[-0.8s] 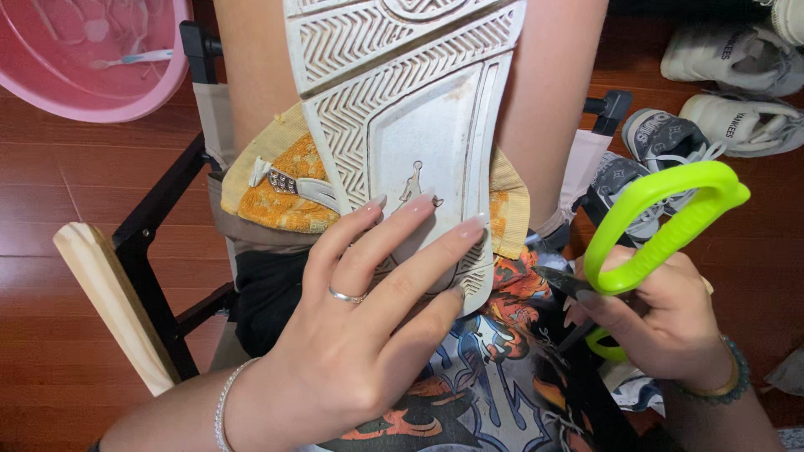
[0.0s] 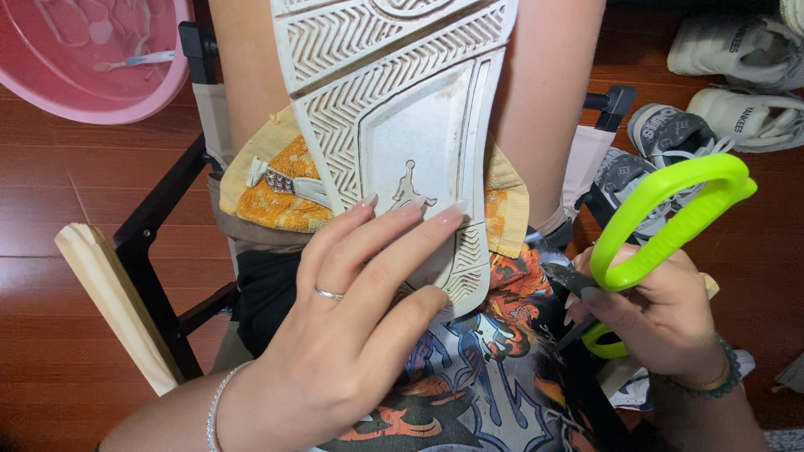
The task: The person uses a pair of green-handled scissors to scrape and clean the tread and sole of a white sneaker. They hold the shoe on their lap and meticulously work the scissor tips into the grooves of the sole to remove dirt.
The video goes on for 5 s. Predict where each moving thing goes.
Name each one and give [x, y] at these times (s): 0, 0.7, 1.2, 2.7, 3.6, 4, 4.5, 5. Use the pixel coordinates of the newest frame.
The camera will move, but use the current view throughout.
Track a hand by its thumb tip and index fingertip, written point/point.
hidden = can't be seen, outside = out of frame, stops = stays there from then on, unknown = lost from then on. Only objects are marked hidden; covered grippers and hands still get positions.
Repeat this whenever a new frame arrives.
white sneaker: [396, 73] [395, 72] [390, 72] [427, 145] stops
green-handled scissors: [622, 261] [613, 263] [612, 263] outside [705, 37] [730, 67] [760, 118] outside
left hand: [423, 331]/[433, 291] [431, 326]/[433, 302] [434, 326]/[426, 299] outside outside outside outside unknown
right hand: [590, 288]/[582, 274] [583, 289]/[575, 279] [581, 288]/[576, 280] [781, 14]/outside outside [792, 23]/outside [791, 47]/outside [780, 109]/[780, 126]

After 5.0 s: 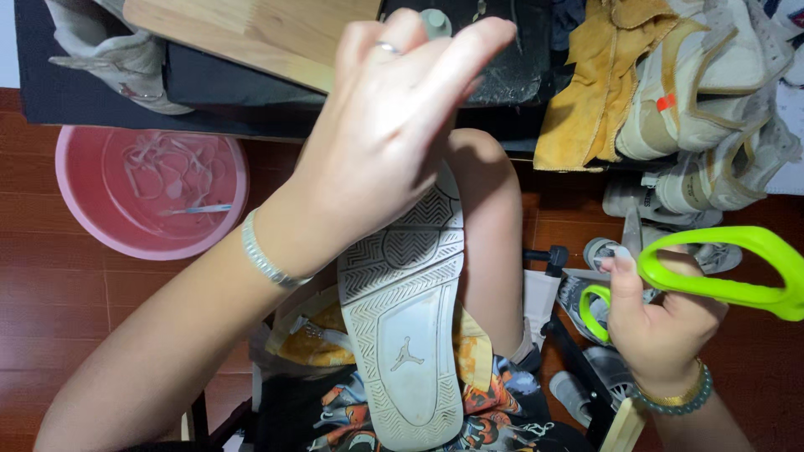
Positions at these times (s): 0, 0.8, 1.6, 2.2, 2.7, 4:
white sneaker: [402, 299] [394, 281] [408, 270] [411, 271] [415, 274] [420, 277]
green-handled scissors: [666, 270] [549, 329] [553, 320] [558, 323] [527, 333] [532, 304]
left hand: [475, 132]/[502, 25] [349, 304]/[333, 236] [354, 312]/[338, 243] [354, 315]/[342, 249] [357, 318]/[344, 250] [364, 322]/[348, 258]
right hand: [620, 256]/[625, 265] [517, 340]/[516, 335] [529, 342]/[531, 319] [532, 344]/[533, 319] [541, 350]/[526, 290] [571, 294]/[540, 286]

